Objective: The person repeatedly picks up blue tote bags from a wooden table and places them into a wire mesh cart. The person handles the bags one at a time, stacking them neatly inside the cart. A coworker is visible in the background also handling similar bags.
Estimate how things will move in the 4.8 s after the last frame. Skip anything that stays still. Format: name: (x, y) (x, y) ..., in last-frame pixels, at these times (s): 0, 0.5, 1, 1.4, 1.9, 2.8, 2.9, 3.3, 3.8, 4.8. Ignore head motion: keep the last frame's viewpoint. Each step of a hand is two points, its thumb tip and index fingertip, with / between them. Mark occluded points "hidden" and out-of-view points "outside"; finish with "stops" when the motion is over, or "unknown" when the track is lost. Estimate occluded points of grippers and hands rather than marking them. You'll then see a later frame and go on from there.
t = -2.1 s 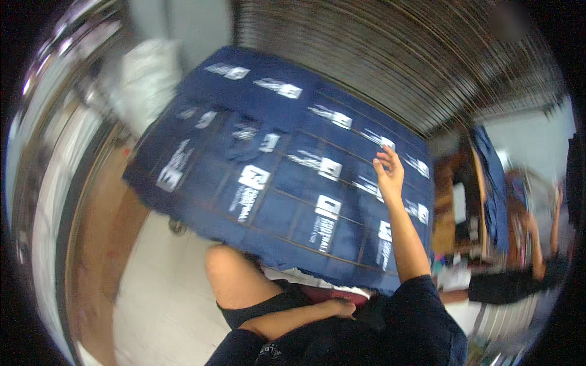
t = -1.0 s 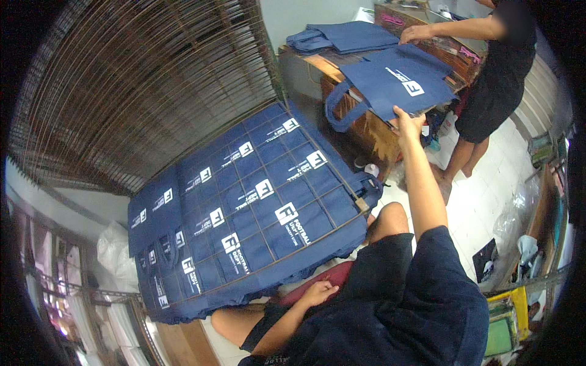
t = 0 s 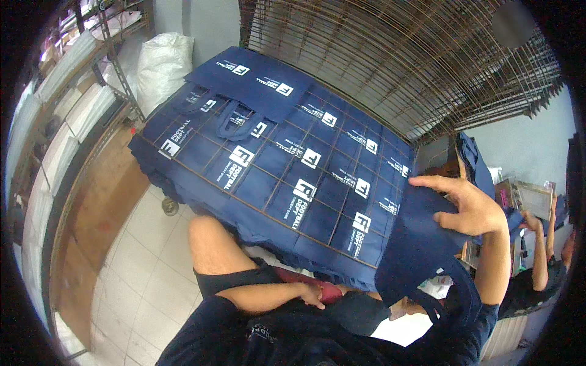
navy tote bag with white logo: (423, 240) (335, 80) (316, 117) stops
left hand: (323, 308)/(307, 303) (329, 314)/(318, 304) (332, 314)/(320, 308) (332, 315)/(321, 307) (332, 315)/(323, 307) (329, 314)/(320, 305) (328, 314)/(321, 303) (318, 309)/(306, 303) (312, 299)/(299, 295) (309, 300)/(299, 297)
right hand: (446, 220)/(416, 180) (379, 141)/(384, 109) (342, 144)/(349, 133) (344, 140)/(351, 130) (343, 140)/(351, 129) (357, 149)/(370, 140) (369, 170)/(382, 158) (413, 275)/(422, 269) (375, 297)/(375, 298) (374, 298)/(375, 297)

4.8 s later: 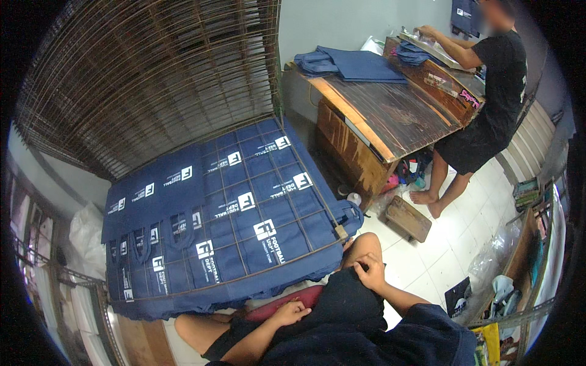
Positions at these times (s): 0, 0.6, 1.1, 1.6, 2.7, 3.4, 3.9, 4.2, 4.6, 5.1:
navy tote bag with white logo: hidden hidden hidden hidden (361, 86) (177, 181) (227, 168) stops
left hand: (310, 310)/(303, 313) (310, 310)/(303, 314) (308, 312)/(300, 316) (306, 311)/(296, 319) (317, 307)/(306, 313) (326, 302)/(318, 310) stops
right hand: (357, 264)/(358, 262) (357, 263)/(359, 262) (396, 185)/(399, 178) (428, 97)/(420, 102) (373, 52)/(362, 30) (244, 135)/(227, 111) (265, 161)/(261, 148) (264, 158)/(260, 146) (263, 158)/(260, 145) (272, 155)/(268, 140)

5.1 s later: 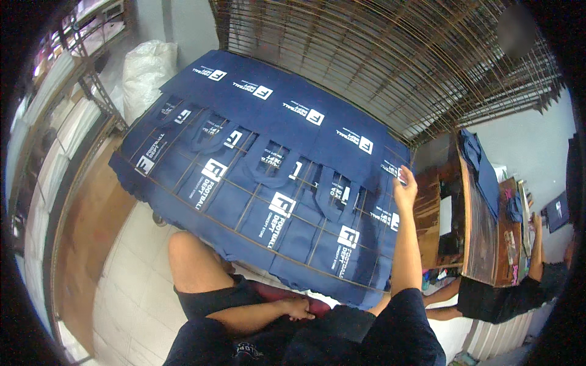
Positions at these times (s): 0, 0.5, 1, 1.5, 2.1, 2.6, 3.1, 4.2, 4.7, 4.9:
navy tote bag with white logo: hidden hidden hidden (511, 222) (493, 209) (480, 252) (418, 169) (391, 172) stops
left hand: (314, 318)/(298, 317) (310, 315)/(293, 315) (300, 311)/(285, 311) (297, 310)/(281, 311) (301, 312)/(284, 313) (306, 313)/(290, 313) (307, 314)/(292, 314) (300, 317)/(287, 314) stops
right hand: (395, 180)/(401, 166) (471, 246)/(479, 244) (466, 243)/(477, 241) (500, 251)/(484, 238) (496, 226)/(503, 237) (484, 231)/(479, 206) (453, 205)/(460, 184) (411, 199)/(413, 187) stops

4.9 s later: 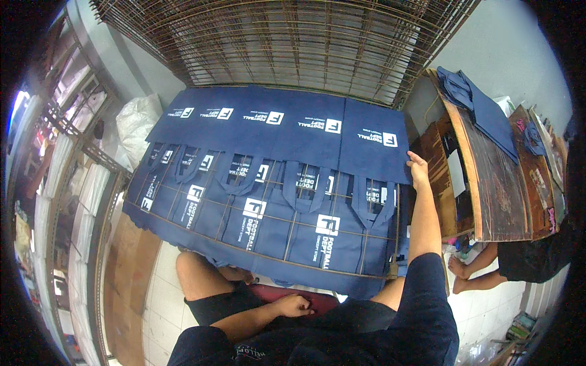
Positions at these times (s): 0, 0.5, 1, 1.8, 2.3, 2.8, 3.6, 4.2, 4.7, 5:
navy tote bag with white logo: hidden hidden hidden (528, 175) (511, 156) (428, 227) (142, 143) (157, 162) (156, 159) (155, 158)
left hand: (313, 313)/(299, 311) (312, 313)/(299, 311) (309, 312)/(295, 311) (304, 313)/(291, 311) (335, 317)/(328, 315) (398, 223)/(413, 221) (126, 169)/(126, 165) (155, 188)/(153, 190) (156, 185)/(156, 187) (155, 188)/(155, 193)
right hand: (408, 163)/(407, 151) (416, 159)/(420, 149) (524, 187)/(516, 181) (527, 192)/(514, 190) (515, 177)/(517, 183) (441, 260)/(472, 238) (352, 274)/(367, 252) (340, 277)/(351, 256) (338, 278)/(348, 257) (338, 279)/(347, 259)

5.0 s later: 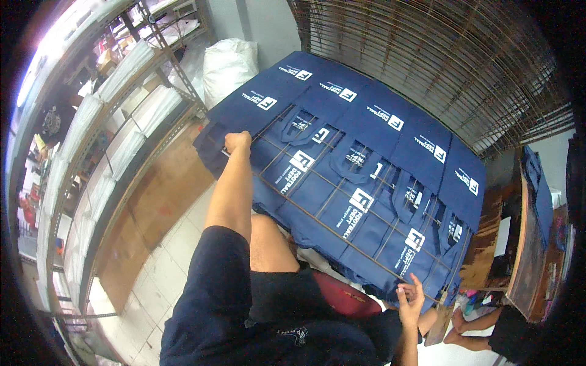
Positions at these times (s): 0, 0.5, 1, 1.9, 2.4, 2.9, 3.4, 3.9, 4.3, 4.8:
navy tote bag with white logo: hidden hidden hidden hidden (550, 251) (549, 265) (425, 232) (298, 70) (296, 135) (298, 131)
left hand: (242, 136)/(238, 139) (241, 139)/(234, 142) (238, 136)/(229, 143) (262, 257)/(265, 247) (287, 263)/(290, 257) (334, 296)/(333, 287) (352, 315)/(344, 307) (352, 324)/(345, 314) stops
right hand: (400, 289)/(413, 274) (410, 291)/(421, 278) (427, 291)/(440, 279) (536, 275)/(531, 279) (546, 264)/(544, 252) unknown

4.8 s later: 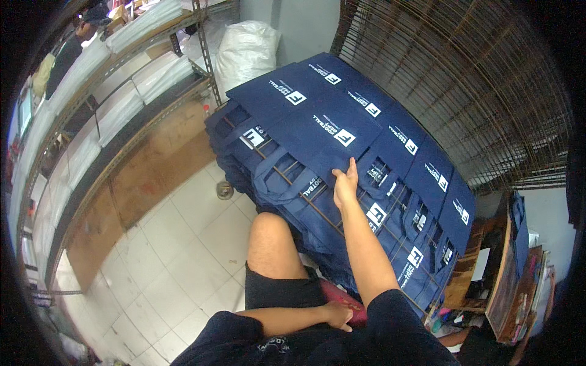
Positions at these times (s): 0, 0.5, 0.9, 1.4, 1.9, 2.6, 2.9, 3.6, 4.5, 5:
navy tote bag with white logo: hidden hidden hidden hidden hidden (507, 288) (502, 289) (461, 286) (371, 181) (370, 178)
left hand: (349, 331)/(339, 322) (349, 331)/(341, 322) (347, 330)/(340, 321) (344, 330)/(336, 321) (341, 329)/(332, 320) (338, 309)/(331, 302) (341, 315)/(333, 307) (351, 314)/(340, 307) (349, 318)/(339, 310) (349, 319)/(338, 311)
right hand: (334, 171)/(351, 158) (329, 166)/(347, 156) (328, 164)/(348, 159) (327, 162)/(349, 157) (447, 263)/(457, 256) (503, 307)/(503, 303) (504, 319)/(507, 319) (510, 266)/(491, 236) (378, 225)/(391, 208) (377, 220)/(390, 204)

